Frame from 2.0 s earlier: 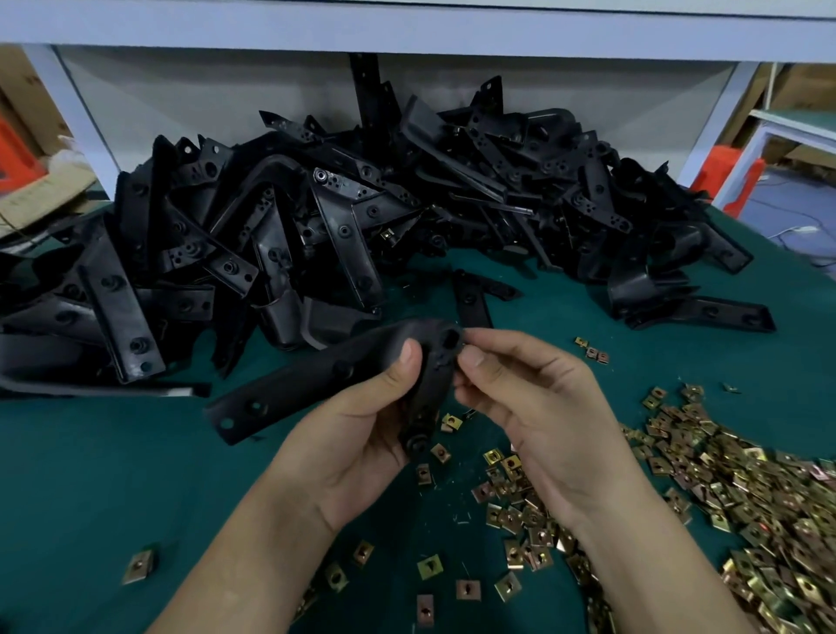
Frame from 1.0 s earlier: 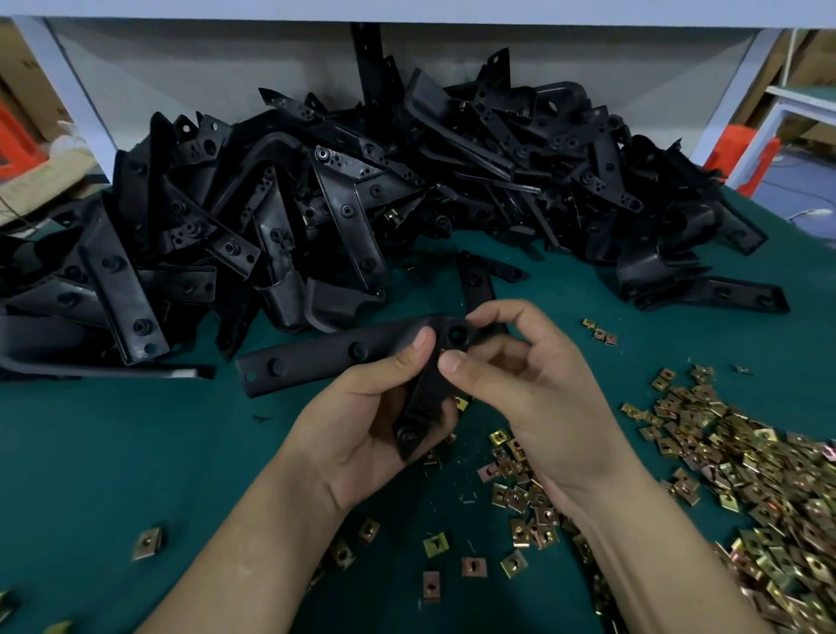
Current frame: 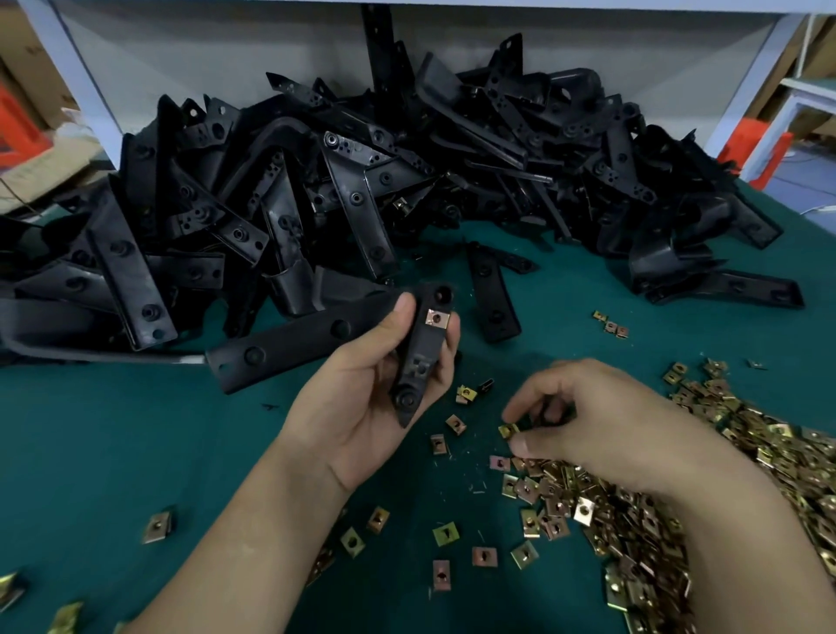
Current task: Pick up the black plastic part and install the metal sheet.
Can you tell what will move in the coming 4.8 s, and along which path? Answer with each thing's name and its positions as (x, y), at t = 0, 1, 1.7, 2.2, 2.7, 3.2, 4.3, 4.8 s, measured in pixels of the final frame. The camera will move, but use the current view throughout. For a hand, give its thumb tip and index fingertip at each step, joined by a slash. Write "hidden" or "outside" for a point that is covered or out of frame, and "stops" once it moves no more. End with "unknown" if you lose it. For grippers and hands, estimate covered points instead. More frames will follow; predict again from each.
black angled plastic bracket: (350, 328) (341, 331) (369, 307) (348, 325) (339, 324) (344, 330) (352, 332) (365, 328)
small brass metal clip: (438, 319) hidden hidden (438, 315) (420, 298) (428, 297) (433, 299) (456, 313)
small brass metal clip: (508, 430) hidden (482, 369) (467, 360) (449, 357) (429, 357) (431, 358) hidden
left hand: (419, 302)/(447, 306) (439, 322)/(434, 307) (437, 336)/(431, 327) (413, 298)/(434, 308) (400, 285)/(415, 307) (396, 286)/(434, 333) (397, 290)/(439, 346) (423, 302)/(459, 309)
right hand: (499, 445)/(499, 422) (486, 357)/(475, 349) (477, 369)/(466, 356) (473, 366)/(466, 351) (467, 347)/(448, 367) (447, 343)/(432, 368) (443, 345)/(434, 375) (430, 358)/(431, 377)

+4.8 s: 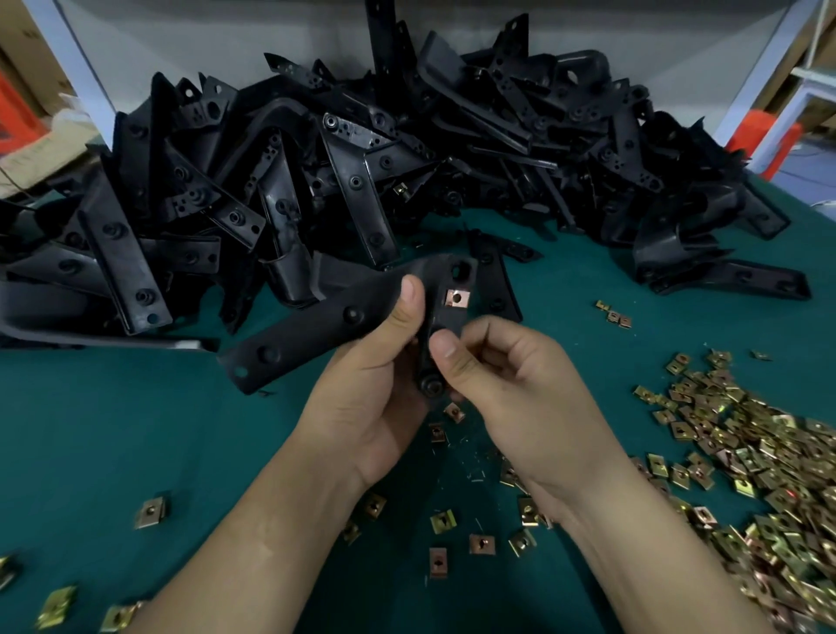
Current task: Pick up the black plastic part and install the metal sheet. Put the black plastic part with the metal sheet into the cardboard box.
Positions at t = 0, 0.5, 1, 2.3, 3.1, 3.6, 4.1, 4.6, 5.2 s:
black angled plastic bracket: (363, 312) (373, 295) (717, 369) hidden hidden hidden hidden hidden hidden
black angled plastic bracket: (340, 273) hidden hidden hidden (378, 312) (307, 347) (336, 386) (346, 402) (349, 405)
small brass metal clip: (457, 298) (494, 280) outside hidden hidden hidden hidden hidden hidden
small brass metal clip: hidden hidden hidden hidden (559, 448) (520, 401) (478, 350) (433, 296) (443, 310)
left hand: (423, 286)/(460, 295) (440, 263)/(439, 248) (704, 374)/(652, 322) outside (365, 293)/(351, 270) (355, 320)/(351, 287) (400, 294)/(406, 292) (407, 317)/(421, 298) (414, 327)/(428, 299)
right hand: (429, 343)/(431, 362) (445, 321)/(482, 260) outside outside (551, 456)/(551, 449) (477, 366)/(498, 375) (456, 302)/(439, 279) (450, 307)/(432, 291) (453, 314)/(445, 282)

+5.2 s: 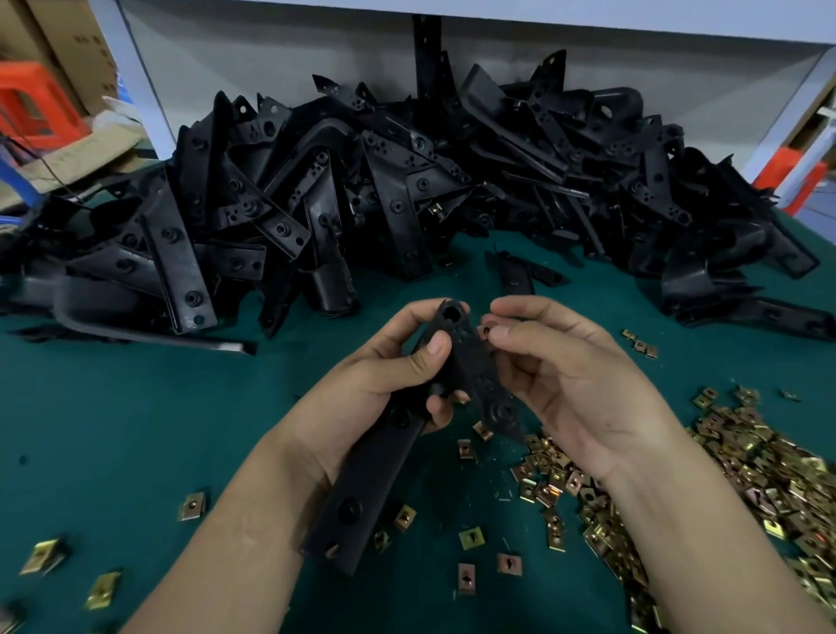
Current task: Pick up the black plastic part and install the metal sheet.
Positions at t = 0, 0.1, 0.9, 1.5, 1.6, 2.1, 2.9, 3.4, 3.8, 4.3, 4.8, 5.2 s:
black angled plastic bracket: (401, 418) (400, 421) (404, 422) (409, 421) (410, 422) (396, 415) (377, 391) (387, 399) (389, 404) (388, 404) (386, 403) (384, 392)
small brass metal clip: (485, 332) (481, 332) (478, 329) (477, 332) (478, 334) (452, 328) (412, 304) (430, 312) (436, 319) (431, 311) (427, 309) (415, 301)
small brass metal clip: hidden hidden hidden hidden hidden hidden hidden hidden (475, 348) (474, 346) (471, 344) (459, 333)
left hand: (455, 346)/(469, 320) (455, 347)/(470, 319) (458, 347)/(471, 319) (459, 348)/(468, 322) (461, 351)/(468, 328) (446, 342)/(460, 322) (410, 319)/(417, 291) (433, 333)/(440, 300) (448, 358)/(449, 300) (442, 350)/(445, 294) (443, 352)/(440, 293) (433, 339)/(426, 294)
right hand: (495, 337)/(487, 305) (493, 337)/(485, 307) (491, 329)/(476, 309) (484, 335)/(472, 314) (484, 340)/(472, 316) (493, 311)/(490, 312) (471, 418)/(472, 402) (489, 358)/(478, 346) (487, 349)/(477, 338) (481, 343)/(474, 338) (483, 345)/(478, 342) (480, 330)/(454, 330)

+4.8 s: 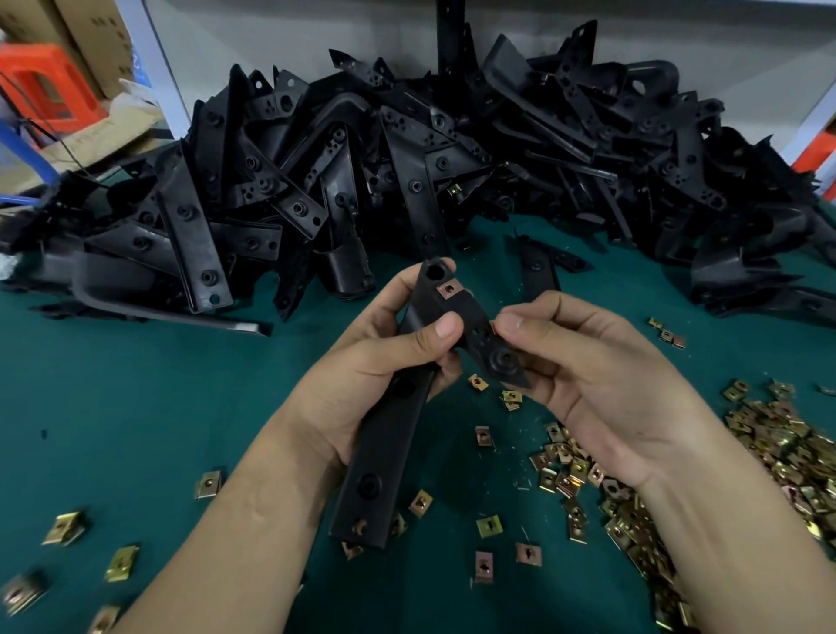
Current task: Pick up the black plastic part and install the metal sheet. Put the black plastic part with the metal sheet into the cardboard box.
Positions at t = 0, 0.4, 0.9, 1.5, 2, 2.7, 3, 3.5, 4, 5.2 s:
black angled plastic bracket: (405, 386) (402, 375) (410, 378) (409, 363) outside hidden hidden hidden hidden hidden
black angled plastic bracket: (189, 227) (189, 227) (189, 227) (189, 227) (189, 227) (189, 227) (189, 227) (189, 227) (180, 213) (462, 328)
small brass metal clip: (449, 289) (436, 281) (442, 285) (445, 275) outside hidden hidden hidden hidden hidden
small brass metal clip: (495, 325) (482, 315) (478, 323) (708, 365) outside hidden hidden hidden hidden hidden
left hand: (465, 334)/(463, 273) (455, 321)/(447, 275) (460, 320)/(447, 279) (457, 301)/(441, 255) outside unknown
right hand: (509, 326)/(503, 324) (505, 312)/(477, 311) (493, 331)/(472, 307) (463, 323)/(457, 259) outside unknown

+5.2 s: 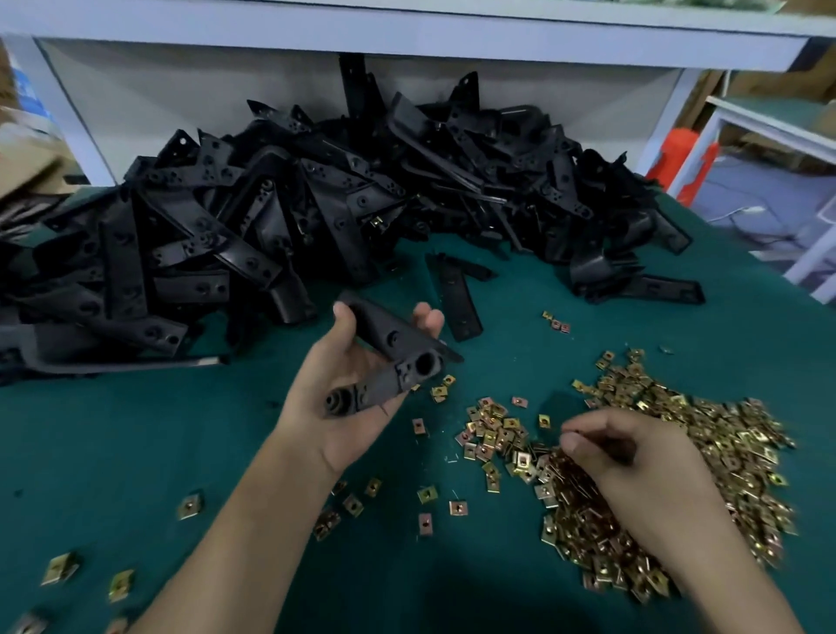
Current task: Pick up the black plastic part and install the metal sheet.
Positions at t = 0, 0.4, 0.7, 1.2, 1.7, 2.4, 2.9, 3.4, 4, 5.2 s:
black angled plastic bracket: (389, 345) (362, 346) (362, 335) (331, 328) (328, 333) (334, 340) (337, 340) (348, 342) (327, 336) (339, 336)
small brass metal clip: hidden (535, 401) (455, 335) (422, 331) (415, 342) (410, 333) (410, 330) (412, 339) (391, 317) (403, 306)
left hand: (350, 303)/(397, 309) (380, 320)/(393, 316) (369, 314)/(387, 307) (372, 326)/(368, 293) (369, 327)/(367, 296) (377, 330)/(375, 302) (379, 330)/(377, 301) (397, 341)/(389, 302) (373, 339)/(359, 300) (380, 336)/(378, 301)
right hand: (560, 441)/(556, 434) (529, 408)/(517, 394) (449, 352)/(439, 317) (429, 343)/(411, 328) (420, 349)/(402, 330) (416, 346)/(406, 333) (420, 343)/(410, 331) (416, 352)/(414, 350) (423, 366)/(415, 333) (414, 348)/(400, 352)

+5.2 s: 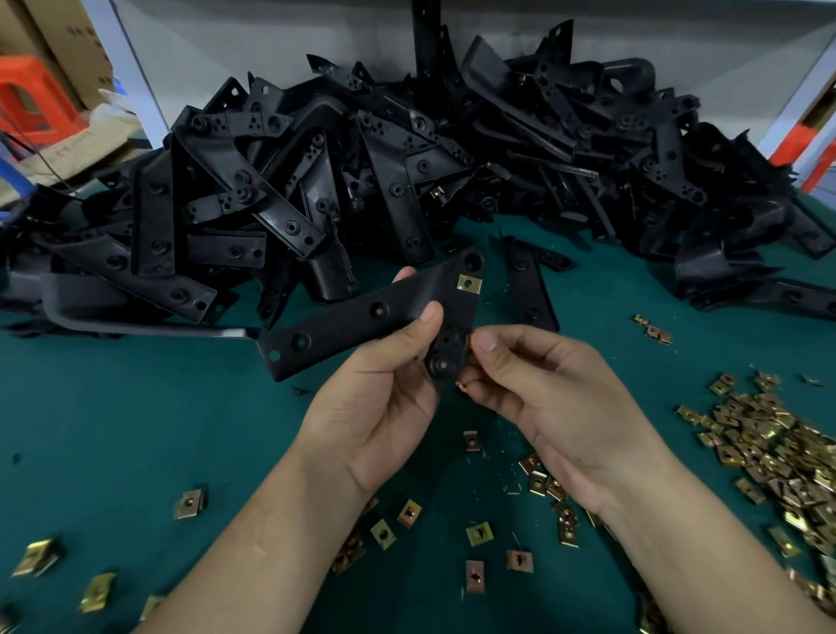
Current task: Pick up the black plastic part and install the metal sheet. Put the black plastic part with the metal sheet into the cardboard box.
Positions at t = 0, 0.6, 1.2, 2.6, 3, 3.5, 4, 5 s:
black angled plastic bracket: (385, 311) (395, 313) (401, 312) outside hidden hidden hidden hidden
black angled plastic bracket: (525, 277) (525, 277) (525, 277) (525, 277) (525, 277) (525, 277) (525, 277) (745, 367)
small brass metal clip: (469, 284) (481, 285) (492, 291) outside hidden hidden hidden hidden
left hand: (437, 319)/(436, 277) (450, 322)/(443, 274) (458, 323)/(451, 275) outside unknown
right hand: (481, 339)/(460, 343) (485, 353)/(466, 357) (487, 359)/(469, 331) outside unknown

